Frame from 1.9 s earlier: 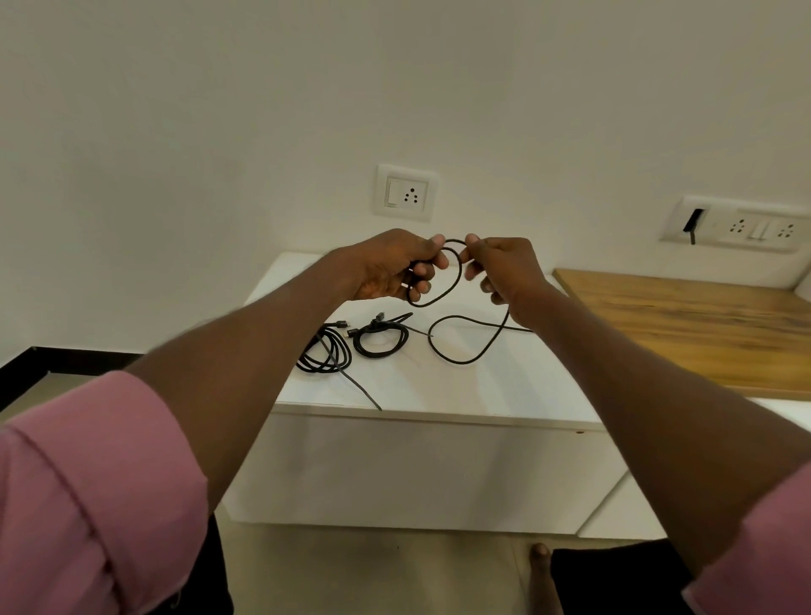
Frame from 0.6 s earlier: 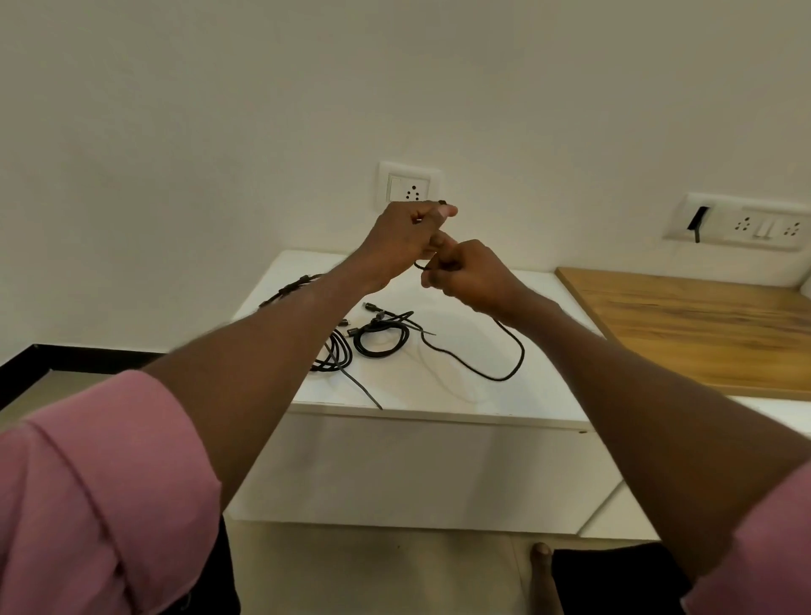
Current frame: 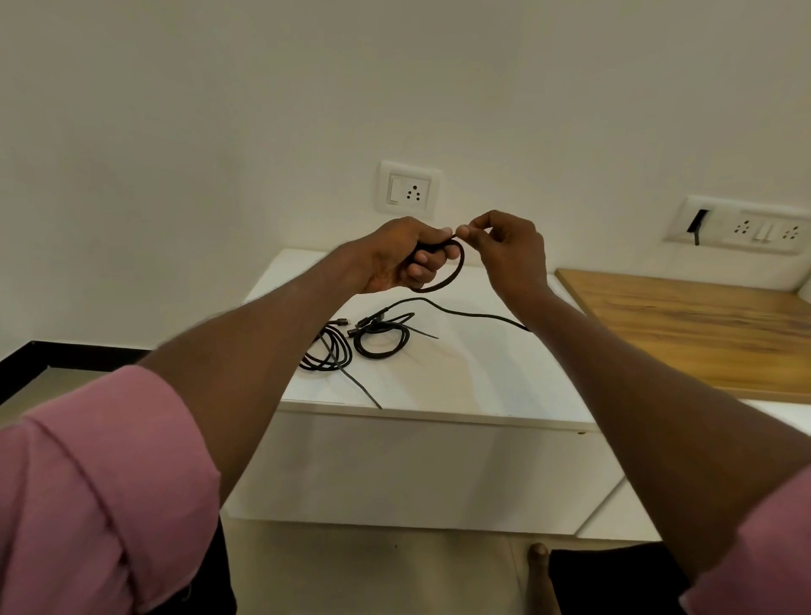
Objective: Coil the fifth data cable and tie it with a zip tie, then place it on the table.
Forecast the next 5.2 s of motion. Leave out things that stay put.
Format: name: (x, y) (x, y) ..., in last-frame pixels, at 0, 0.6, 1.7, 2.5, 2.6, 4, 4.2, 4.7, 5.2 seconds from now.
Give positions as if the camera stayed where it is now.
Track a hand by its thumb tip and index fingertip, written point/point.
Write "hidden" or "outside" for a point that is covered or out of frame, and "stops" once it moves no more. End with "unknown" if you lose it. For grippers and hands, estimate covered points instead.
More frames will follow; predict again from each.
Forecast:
black data cable: (440, 266) (415, 227) (432, 219) (432, 264) (435, 261) (487, 306) (473, 299) (453, 274) (450, 275)
black zip tie: hidden hidden hidden hidden hidden (558, 343) (538, 318) (471, 269) (458, 269)
left hand: (443, 232)/(450, 255) (406, 179)/(425, 195) (424, 184)/(442, 192) (434, 232)/(443, 255) (439, 224)/(447, 254) (479, 288)/(480, 280) (461, 281)/(464, 274) (431, 262)/(433, 254) (434, 256)/(434, 249)
right hand: (463, 223)/(468, 240) (415, 269)/(422, 296) (455, 242)/(455, 272) (440, 231)/(454, 241) (447, 224)/(458, 239) (581, 347)/(583, 347) (556, 325)/(549, 327) (482, 281)/(477, 273) (477, 279)/(475, 279)

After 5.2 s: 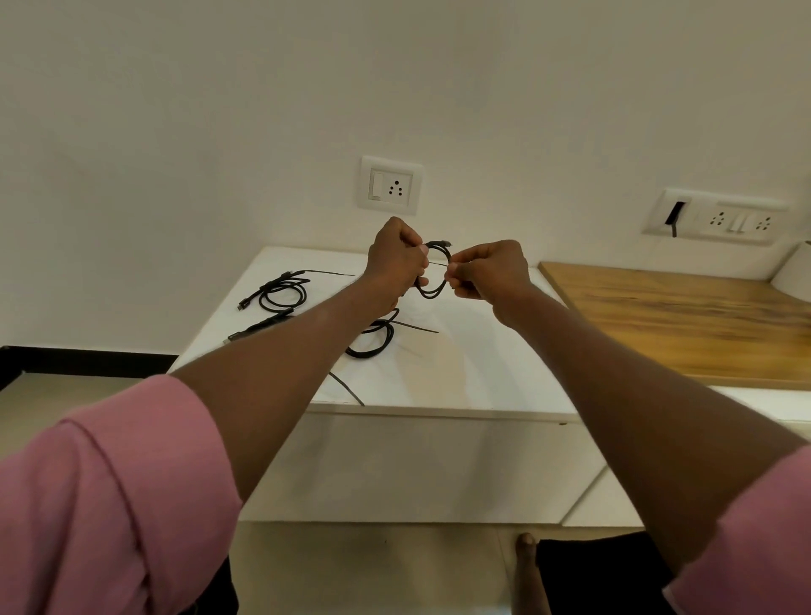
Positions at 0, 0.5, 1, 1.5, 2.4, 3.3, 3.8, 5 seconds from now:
black data cable: (432, 270) (430, 267) (445, 272) (436, 268) (420, 278) (429, 286) stops
black zip tie: (440, 264) (429, 259) (450, 253) (437, 248) (411, 254) (438, 245) (440, 249) (447, 254)
left hand: (416, 251)/(416, 244) (416, 256)/(416, 246) (443, 256)/(449, 253) (432, 244)/(435, 253) (398, 250)/(403, 255) (431, 246)/(426, 253) (432, 248)/(427, 255) (443, 254)/(443, 255)
right hand: (459, 274)/(457, 273) (451, 273)/(454, 273) (455, 273)/(453, 264) (442, 264)/(437, 262) (428, 276)/(422, 261) (443, 258)/(448, 244) (446, 261)/(449, 250) (460, 253)/(451, 258)

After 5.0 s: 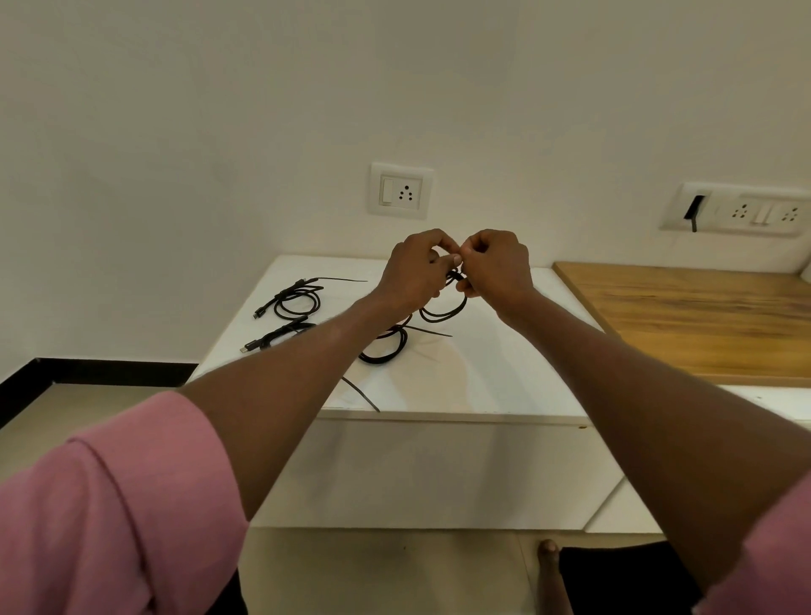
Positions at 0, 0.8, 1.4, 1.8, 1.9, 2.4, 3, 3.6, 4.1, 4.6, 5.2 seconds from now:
black data cable: (444, 295) (447, 291) (448, 286) (443, 270) (445, 277) (443, 268) (438, 273) (444, 283) (452, 270) (444, 265) (445, 273)
black zip tie: (459, 257) (459, 249) (448, 257) (453, 255) (456, 255) (452, 247) (450, 256) (440, 266) (453, 257) hidden hidden
left hand: (455, 257)/(454, 259) (443, 257)/(444, 260) (439, 260)/(437, 258) (446, 256)/(445, 254) (450, 255)/(448, 253) (447, 248)/(453, 244) (437, 260)/(436, 249) (417, 268)/(416, 255) (447, 258)/(446, 276) (448, 248)/(451, 257) (449, 254)/(440, 268)
right hand: (472, 256)/(463, 261) (481, 242)/(469, 253) (457, 250)/(459, 256) (470, 258)/(463, 258) (468, 258)/(459, 258) (460, 253)/(459, 251) (469, 258)/(461, 264) (454, 264)/(452, 268) (461, 250)/(457, 259) (467, 256)/(460, 259) (478, 264)/(455, 273)

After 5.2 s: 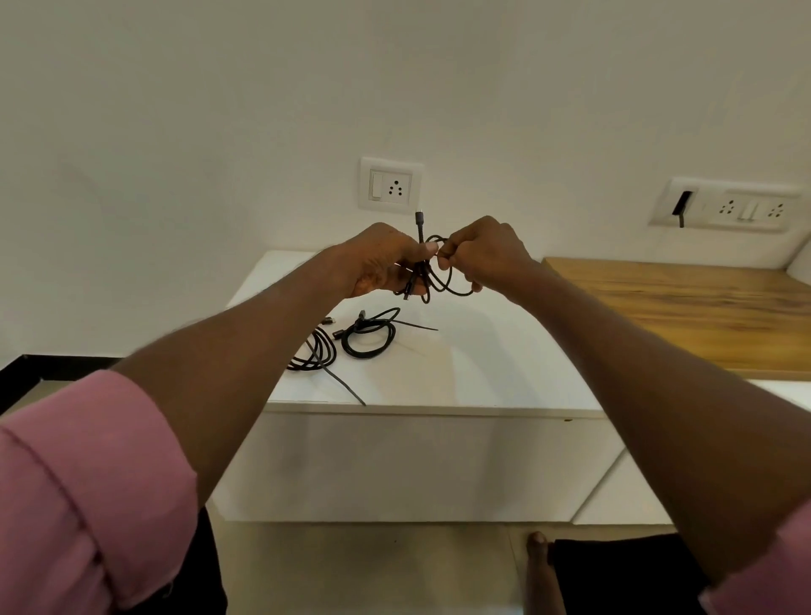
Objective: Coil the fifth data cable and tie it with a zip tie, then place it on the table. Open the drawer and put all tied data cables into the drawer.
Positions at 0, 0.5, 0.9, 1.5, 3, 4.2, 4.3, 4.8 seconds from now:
black data cable: (431, 268) (426, 270) (425, 278) (445, 320) (423, 342) stops
white drawer: (411, 467) (411, 467) (411, 467) (411, 467) (411, 467) (415, 547) (420, 566) outside
left hand: (435, 249)/(427, 263) (417, 256)/(420, 269) (422, 263)/(432, 270) (432, 289)/(426, 281) (253, 399)/(178, 370) (237, 397)/(165, 401) (237, 393)/(178, 412) (316, 375)/(280, 399)
right hand: (464, 258)/(441, 268) (451, 244)/(447, 231) (451, 273)/(436, 263) (472, 308)/(466, 308) (327, 459)/(311, 423) (270, 479)/(292, 462) (256, 492)/(290, 483) (276, 513)/(318, 526)

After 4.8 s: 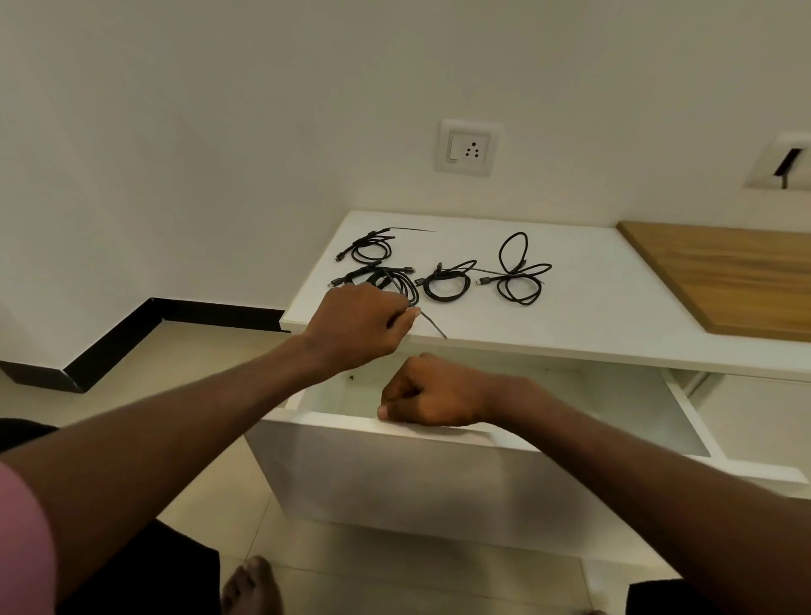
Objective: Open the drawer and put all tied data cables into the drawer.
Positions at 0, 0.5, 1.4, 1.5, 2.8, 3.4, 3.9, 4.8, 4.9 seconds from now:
black data cable: (517, 273) (517, 273) (517, 273) (517, 273) (517, 273) (504, 277) (502, 298) (530, 414) (541, 463)
black data cable: (446, 283) (446, 283) (431, 306) (420, 350) (443, 462) stops
black data cable: (395, 283) (395, 283) (388, 295) (380, 348) (397, 434) stops
black data cable: (359, 275) (359, 275) (359, 275) (359, 275) (359, 275) (376, 279) (401, 295) (514, 415) (513, 440)
white drawer: (507, 484) (465, 519) stops
left hand: (410, 307)/(380, 324) (369, 257)/(360, 266) (381, 280)/(378, 295) (384, 320)/(379, 332) (393, 283)/(377, 301) (376, 293)/(368, 288) (400, 308)/(399, 305) (506, 428)/(501, 416) (510, 456)/(504, 424)
right hand: (381, 408)/(415, 420) (390, 338)/(411, 360) (434, 334)/(436, 329) (429, 381)/(431, 376) (456, 272)/(452, 269) (511, 295)/(514, 273) (494, 318)/(503, 318) (532, 427)/(539, 422) (524, 452)/(537, 433)

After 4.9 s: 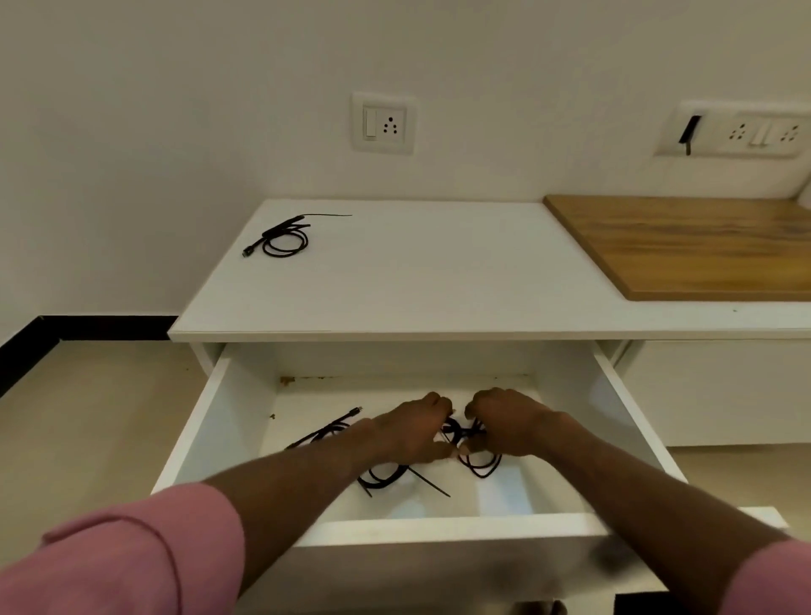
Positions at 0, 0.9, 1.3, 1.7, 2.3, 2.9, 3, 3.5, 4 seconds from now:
black data cable: (450, 431) (424, 455) (424, 455) (424, 455) (424, 455) (424, 455) (424, 455) hidden hidden
black data cable: (283, 237) (283, 237) (265, 240) (289, 271) (405, 402) (405, 470) (405, 470) (405, 470) hidden
white drawer: (437, 567) (437, 567) (437, 567) (437, 567) (437, 567) (437, 567) (399, 593) (404, 531) (408, 441)
left hand: (450, 447)/(443, 414) (262, 311)/(252, 291) (255, 311)/(248, 293) (257, 307)/(252, 292) (335, 345)/(332, 317) (392, 575)/(389, 376) (390, 581)/(386, 380) (391, 493)/(362, 328) (392, 398)/(355, 320)
right hand: (463, 442)/(476, 419) (312, 295)/(311, 278) (268, 263)/(271, 222) (302, 289)/(310, 283) (429, 431)/(422, 415) (381, 432)/(390, 400) (381, 461)/(381, 400) (381, 463)/(375, 333) (391, 392)/(407, 307)

